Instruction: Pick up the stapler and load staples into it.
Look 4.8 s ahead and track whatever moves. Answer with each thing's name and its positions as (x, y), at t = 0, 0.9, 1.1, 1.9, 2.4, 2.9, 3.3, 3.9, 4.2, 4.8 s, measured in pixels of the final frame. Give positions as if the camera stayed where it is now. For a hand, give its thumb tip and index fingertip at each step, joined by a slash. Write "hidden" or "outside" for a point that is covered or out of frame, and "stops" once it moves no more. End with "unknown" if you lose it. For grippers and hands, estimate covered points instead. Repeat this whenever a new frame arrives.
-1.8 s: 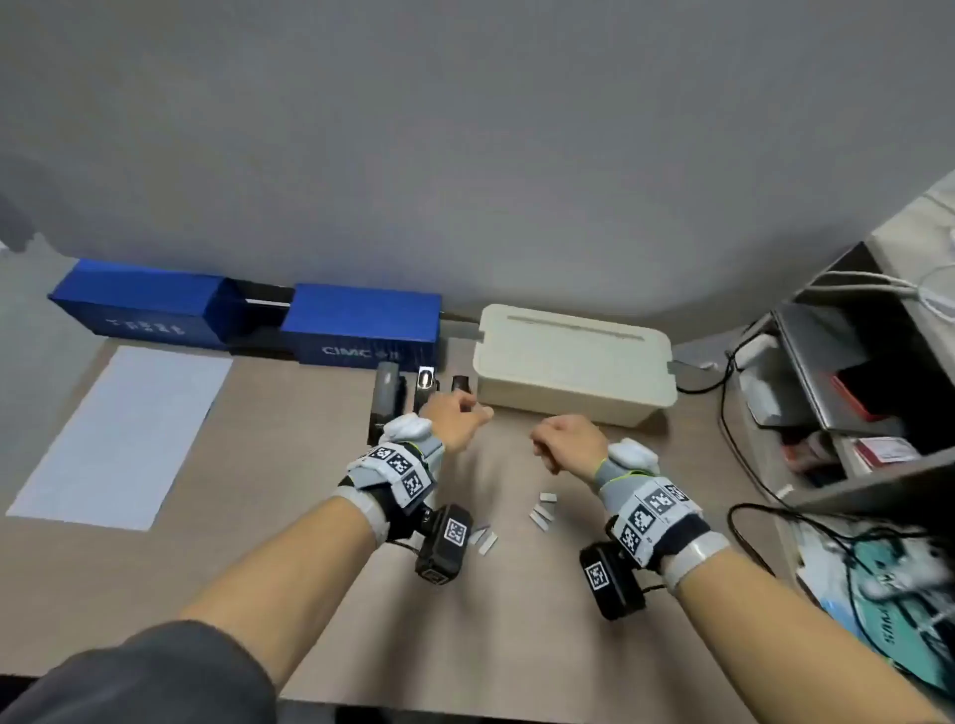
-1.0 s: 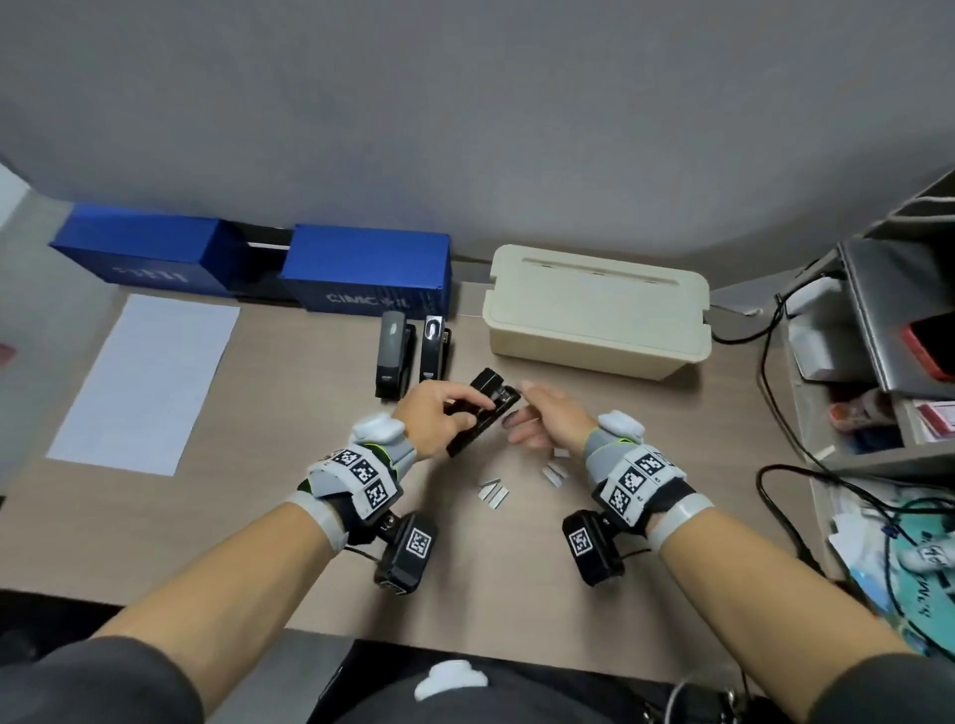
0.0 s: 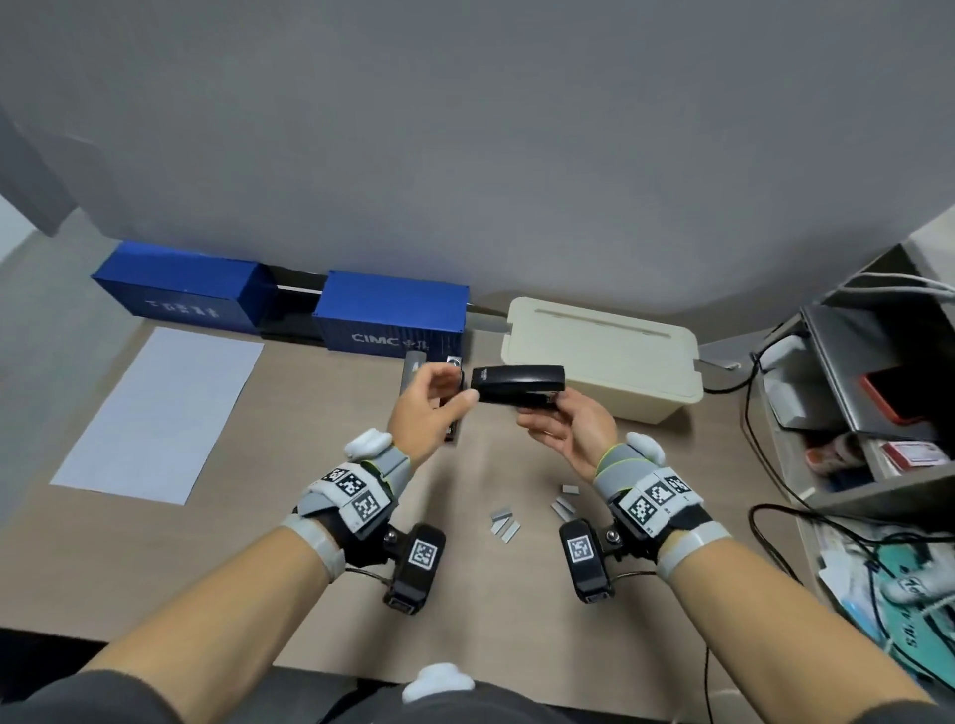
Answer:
slim black stapler: (516, 385) (457, 409) (425, 431) (415, 451) (447, 420) (445, 425) (440, 425) (438, 430) (435, 430) (431, 433)
strip of staples: (501, 514) (501, 514) (501, 514) (513, 466) (491, 420) (484, 425) (478, 427) (475, 432) stops
left hand: (475, 397)/(460, 375) (440, 392)/(453, 400) (412, 413)/(421, 422) (406, 433)/(411, 440) (454, 409)/(456, 414) (449, 410)/(449, 416) (445, 409)/(445, 417) (442, 416)/(448, 420) (438, 415)/(442, 420) (426, 421)/(431, 425)
right hand: (558, 400)/(534, 393) (532, 414)/(508, 414) (511, 460)/(507, 471) (516, 480)/(519, 471) (491, 426)/(491, 419) (487, 433)/(485, 426) (482, 433)/(479, 428) (476, 440)/(475, 430) (476, 436)/(468, 422) (499, 433)/(489, 417)

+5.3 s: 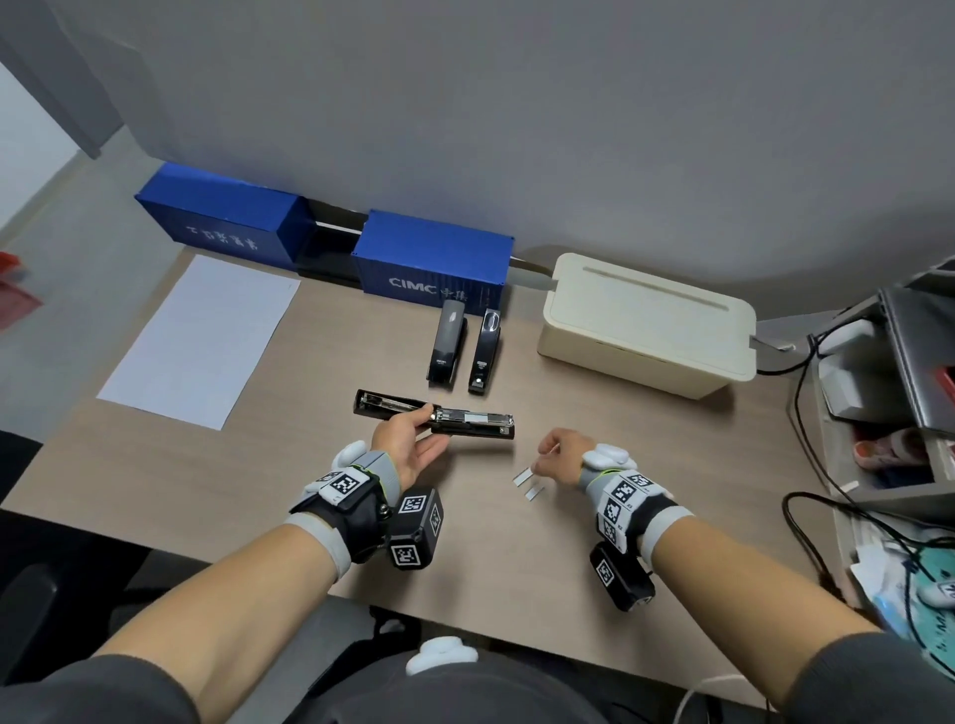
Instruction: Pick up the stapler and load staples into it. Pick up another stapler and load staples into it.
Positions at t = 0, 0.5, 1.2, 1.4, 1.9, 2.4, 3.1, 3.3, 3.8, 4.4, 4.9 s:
slim black stapler: (439, 418) (424, 436) (465, 400) (468, 391) (466, 384) (467, 383) (521, 380) (527, 389) (518, 375) (519, 369) (519, 345)
black stapler with silver tip: (485, 351) (485, 351) (485, 351) (485, 351) (485, 351) (485, 351) (485, 351) (485, 351) (485, 351) (493, 315) (477, 383)
strip of staples: (477, 419) (464, 436) hidden hidden hidden hidden hidden hidden hidden hidden hidden
strip of staples: (522, 476) (520, 472) (552, 400) (542, 391) (541, 385) (531, 385) hidden hidden hidden hidden hidden
left hand: (434, 409)/(436, 411) (420, 429)/(425, 430) (458, 389)/(461, 391) (463, 379)/(465, 383) (460, 371)/(463, 375) (461, 367)/(465, 374) (494, 390)/(501, 356) (509, 393)/(515, 372) (515, 400)/(514, 400) (496, 347)/(482, 318) (462, 416)/(473, 386)
right hand: (526, 468)/(539, 459) (525, 482)/(519, 472) (544, 403)/(546, 392) (544, 400)/(539, 388) (546, 390)/(540, 381) (531, 390)/(528, 375) (532, 390)/(541, 362) (534, 361)/(549, 348) (500, 371)/(509, 379) (513, 381)/(528, 389) (508, 362)/(527, 357)

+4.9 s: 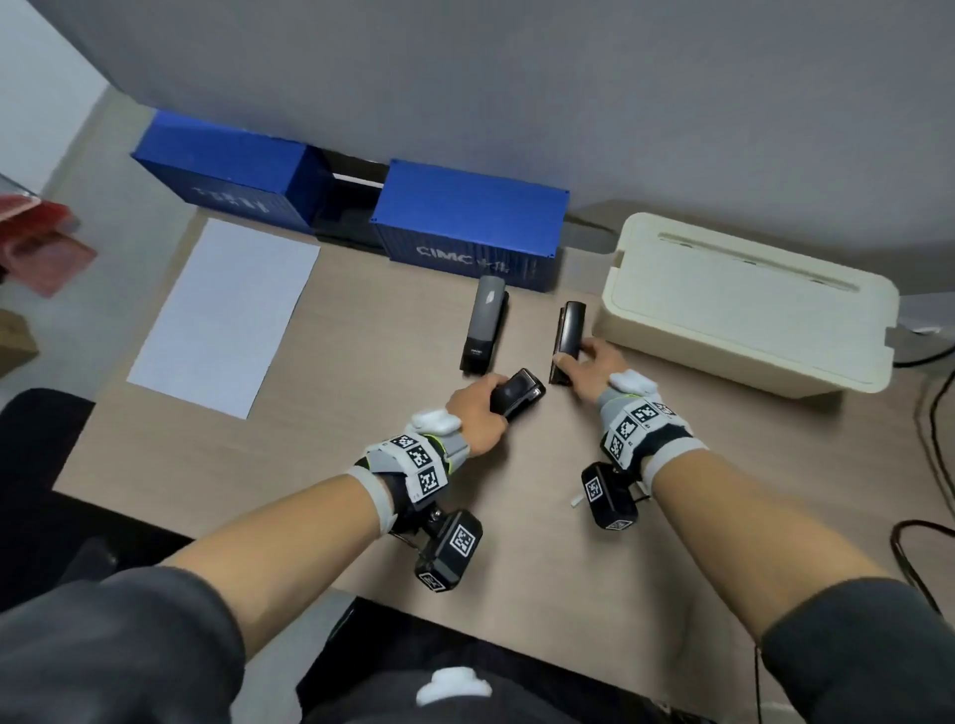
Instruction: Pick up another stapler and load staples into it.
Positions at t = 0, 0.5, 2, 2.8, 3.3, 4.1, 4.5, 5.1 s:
black stapler with silver tip: (513, 396) (518, 433) (569, 398) (572, 417) (568, 435) (468, 470) (465, 467) (518, 440)
strip of staples: (576, 500) (576, 500) (576, 500) (576, 500) (576, 500) (581, 495) (592, 471) (603, 418)
left hand: (497, 422)/(511, 384) (510, 447)/(531, 422) (511, 404)/(533, 394) (517, 412)/(539, 407) (564, 441)/(566, 407) (465, 482)/(463, 466) (465, 480)/(462, 464) (514, 455)/(512, 426)
right hand: (553, 353)/(577, 342) (543, 441)/(541, 425) (607, 418)/(595, 390) (609, 433)/(601, 400) (613, 433)/(612, 420) (582, 511)/(573, 490) (583, 482)/(593, 484) (600, 431)/(595, 418)

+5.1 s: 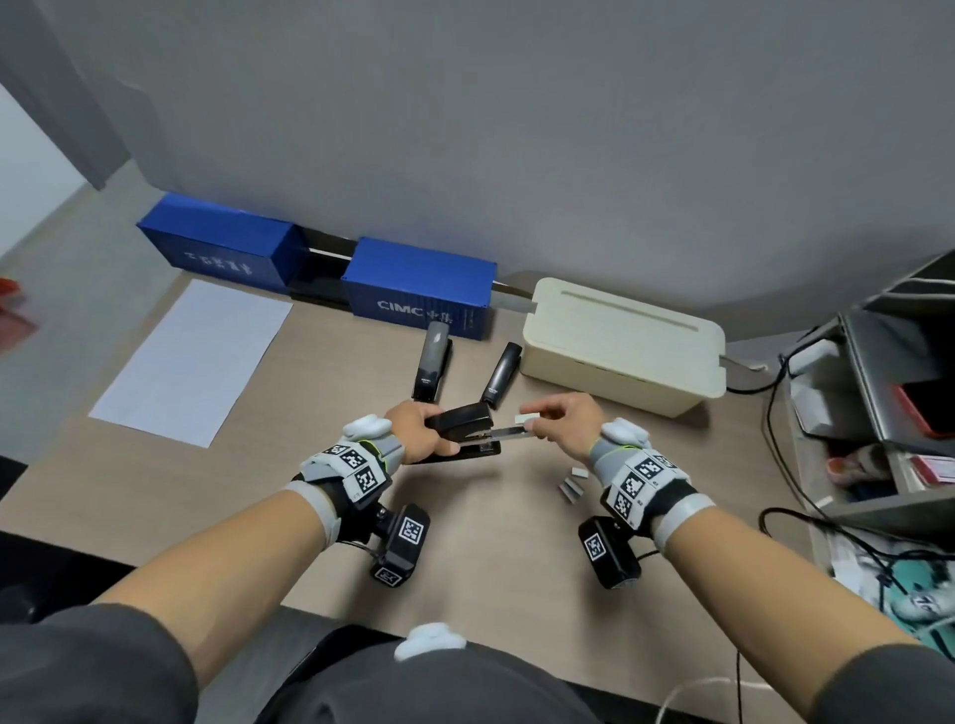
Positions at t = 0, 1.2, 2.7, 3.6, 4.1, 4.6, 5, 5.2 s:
black stapler with silver tip: (460, 431) (467, 430) (470, 458) (472, 449) (471, 450) (474, 435) (470, 370) (465, 355)
strip of staples: (527, 419) (514, 431) (515, 451) hidden hidden hidden hidden hidden
strip of staples: (579, 473) hidden (580, 469) (538, 448) (533, 445) (527, 424) hidden hidden
left hand: (457, 450)/(455, 431) (464, 447)/(463, 430) (456, 485)/(460, 463) (462, 473)/(465, 451) (460, 474)/(462, 454) (475, 455)/(470, 437) (483, 379)/(475, 374) (477, 362)/(466, 359)
right hand: (524, 426)/(519, 415) (522, 430)/(519, 421) (579, 476)/(581, 471) (539, 456)/(531, 445) (531, 452)/(528, 435) (543, 427)/(533, 426) (491, 402)/(489, 367) (489, 389)/(482, 358)

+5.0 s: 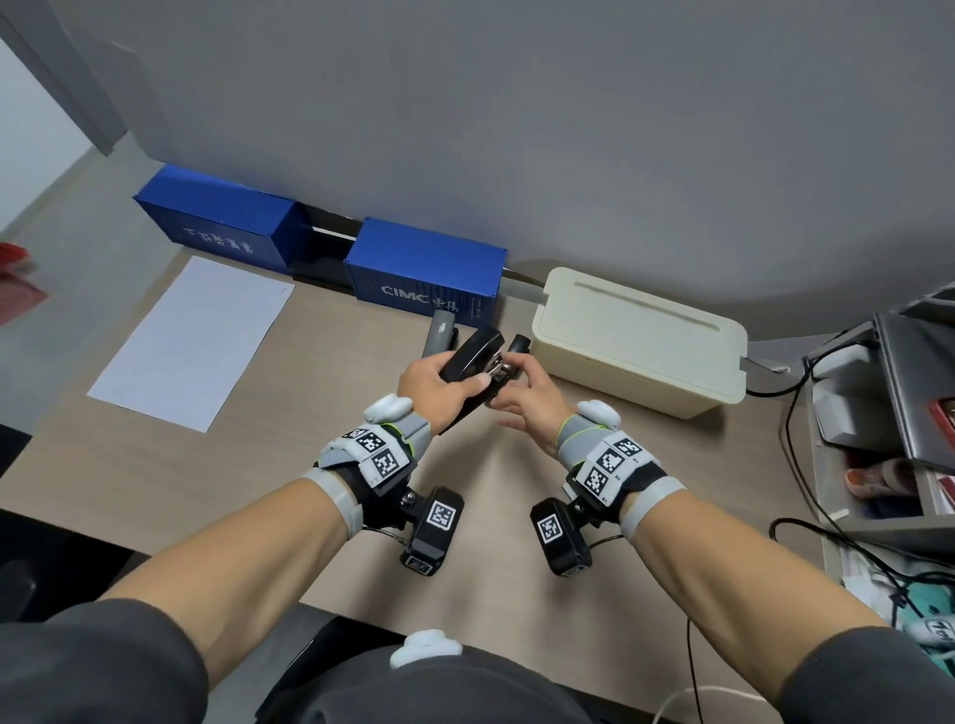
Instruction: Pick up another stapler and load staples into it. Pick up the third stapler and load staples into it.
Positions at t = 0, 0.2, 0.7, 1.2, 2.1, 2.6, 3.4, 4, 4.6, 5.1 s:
slim black stapler: (518, 349) (518, 349) (518, 349) (507, 352) (494, 365) (504, 377) stops
black stapler with silver tip: (475, 369) (470, 353) (477, 340) (478, 354) stops
large grey stapler: (439, 334) (439, 334) (439, 334) (444, 329) (417, 359) (455, 380) (475, 381) (461, 410) (457, 416) (465, 409)
strip of staples: (579, 489) (579, 489) (579, 489) (579, 489) (579, 489) (579, 489) (579, 489) (579, 489) (569, 487) (593, 425)
left hand: (488, 378)/(480, 372) (483, 359)/(471, 354) (493, 358)/(469, 339) (477, 348)/(466, 334) (411, 374)/(408, 358) (464, 394)/(460, 374) (427, 356)/(453, 374) (442, 384)/(454, 398) (436, 387)/(448, 402) (445, 381)/(457, 397)
right hand: (496, 401)/(495, 363) (495, 387)/(489, 354) (506, 393)/(523, 383) (488, 372)/(511, 359) (499, 380)/(515, 379) (480, 389)/(482, 386) (563, 403)/(567, 375) (567, 473)/(583, 474) (565, 495)/(575, 492) (592, 429)/(582, 425)

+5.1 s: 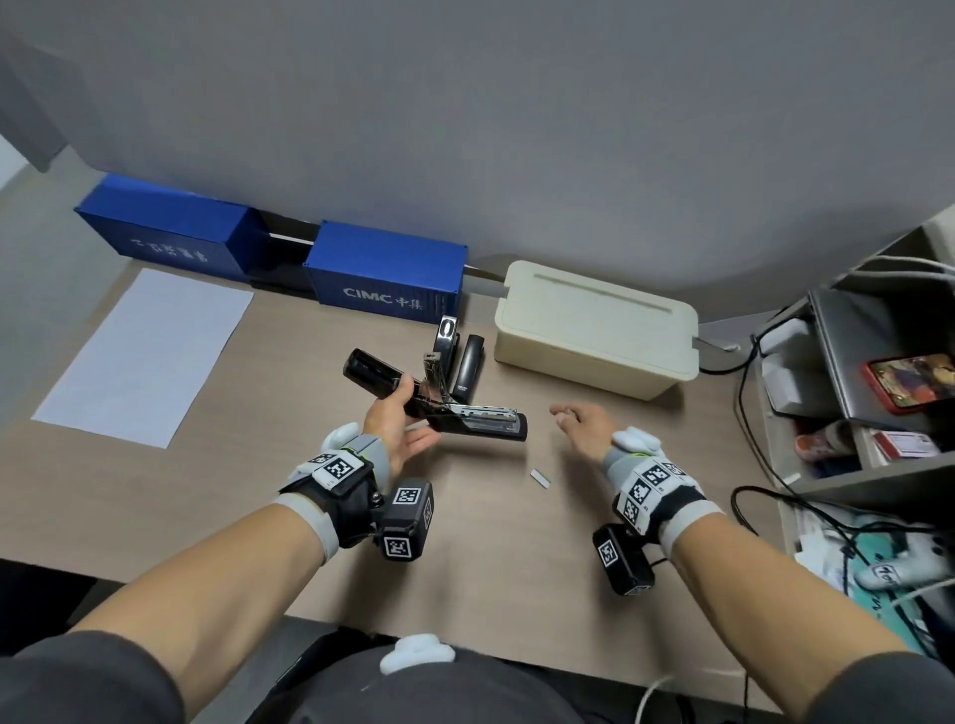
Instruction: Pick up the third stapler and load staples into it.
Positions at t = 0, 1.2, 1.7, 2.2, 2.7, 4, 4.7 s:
large grey stapler: (433, 405) (437, 388) (425, 406) (404, 430) (407, 410) (413, 406) (414, 405)
strip of staples: (558, 411) (491, 398) hidden hidden hidden hidden hidden
strip of staples: (540, 478) (540, 478) (540, 478) (524, 442) (506, 403) (487, 405) (485, 409)
left hand: (410, 377)/(424, 393) (428, 357)/(434, 372) (400, 380)/(411, 397) (380, 405)/(394, 424) (383, 382)/(392, 399) stops
right hand: (557, 414)/(547, 412) (496, 403)/(490, 393) (536, 434)/(540, 424) (527, 467)/(536, 479) (501, 412)/(496, 401) (488, 411)/(486, 404) (487, 413)/(486, 406)

